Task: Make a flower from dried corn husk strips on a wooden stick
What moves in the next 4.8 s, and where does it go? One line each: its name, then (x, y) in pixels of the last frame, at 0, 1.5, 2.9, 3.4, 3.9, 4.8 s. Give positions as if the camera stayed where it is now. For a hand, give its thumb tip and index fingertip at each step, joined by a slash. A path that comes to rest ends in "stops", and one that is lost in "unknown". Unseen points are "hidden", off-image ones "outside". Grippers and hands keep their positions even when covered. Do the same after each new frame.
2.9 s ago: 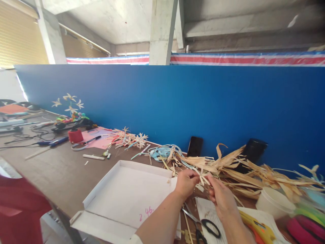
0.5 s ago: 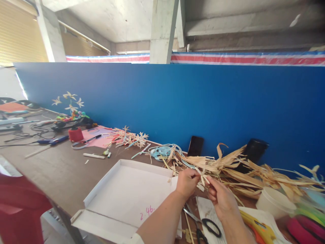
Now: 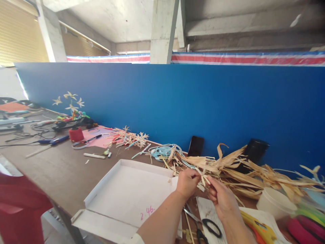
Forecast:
right hand: (207, 177)/(208, 178) (208, 176)/(207, 177) (206, 179)/(204, 175) (204, 179)/(201, 176) (201, 179)/(199, 178) (204, 178)/(201, 175)

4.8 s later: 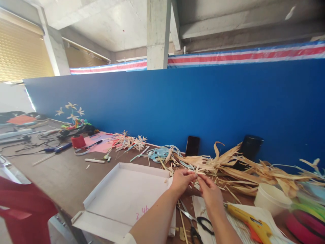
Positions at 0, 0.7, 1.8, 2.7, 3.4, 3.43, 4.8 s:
left hand: (198, 175)/(196, 177) (197, 177)/(198, 176) (200, 181)/(198, 180) (196, 178)/(196, 177) (198, 180)/(199, 179) (198, 179)/(198, 179) (193, 172)/(193, 170)

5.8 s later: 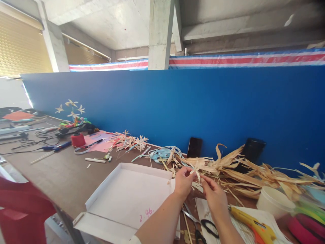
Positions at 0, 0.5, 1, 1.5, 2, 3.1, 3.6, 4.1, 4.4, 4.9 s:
small corn husk flower: (197, 173) (204, 180) (204, 179) (203, 179) (204, 179) (206, 184) (204, 180) (203, 179) (203, 178) (202, 177)
left hand: (196, 173)/(194, 173) (202, 182)/(201, 182) (202, 183)/(205, 180) (199, 180)/(202, 185) (200, 181)/(203, 185) (203, 183)/(206, 185) (203, 181)/(205, 183) (203, 181)/(205, 181) (202, 180)/(204, 180) (201, 178)/(203, 178)
right hand: (202, 179)/(201, 176) (209, 176)/(207, 178) (208, 176)/(207, 178) (207, 177)/(207, 179) (210, 176)/(208, 176) (210, 178)/(213, 181) (209, 178)/(212, 182) stops

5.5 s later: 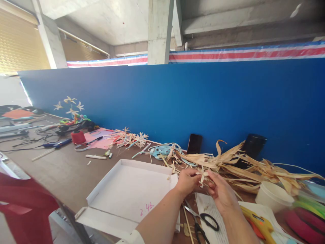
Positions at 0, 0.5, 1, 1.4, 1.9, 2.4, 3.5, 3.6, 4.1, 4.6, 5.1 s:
left hand: (202, 176)/(204, 177) (198, 174)/(198, 166) (200, 173)/(198, 175) (200, 172)/(197, 174) (200, 171)/(196, 174) (199, 170)/(196, 173) (200, 170)/(197, 173) (200, 170)/(197, 173) (201, 175)/(199, 174) (201, 176)/(199, 175) (201, 172)/(197, 175)
right hand: (208, 172)/(208, 172) (209, 174)/(211, 177) (204, 175)/(205, 179) (203, 175)/(205, 176) (204, 174)/(206, 176) (204, 174)/(207, 175) (203, 174)/(205, 176) (203, 174)/(205, 176) (202, 176)/(202, 177) (202, 176)/(202, 177) (205, 175)/(205, 175)

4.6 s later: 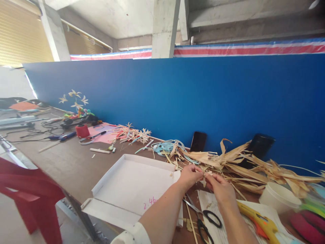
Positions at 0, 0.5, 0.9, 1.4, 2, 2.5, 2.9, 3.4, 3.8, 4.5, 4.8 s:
left hand: (204, 174)/(203, 173) (205, 170)/(200, 173) (205, 171)/(200, 174) (200, 167)/(197, 169) (198, 162)/(200, 167) (210, 175)/(207, 167) (208, 173)/(206, 172) (206, 175)/(208, 176) (206, 175)/(208, 176) (202, 170)/(204, 171) (200, 169)/(203, 169)
right hand: (206, 174)/(206, 175) (208, 173)/(209, 173) (208, 173)/(211, 173) (214, 171)/(212, 170) (205, 175)/(203, 173) (208, 173)/(207, 169) (207, 174)/(208, 165) (216, 169)/(211, 170) (213, 170)/(213, 173) stops

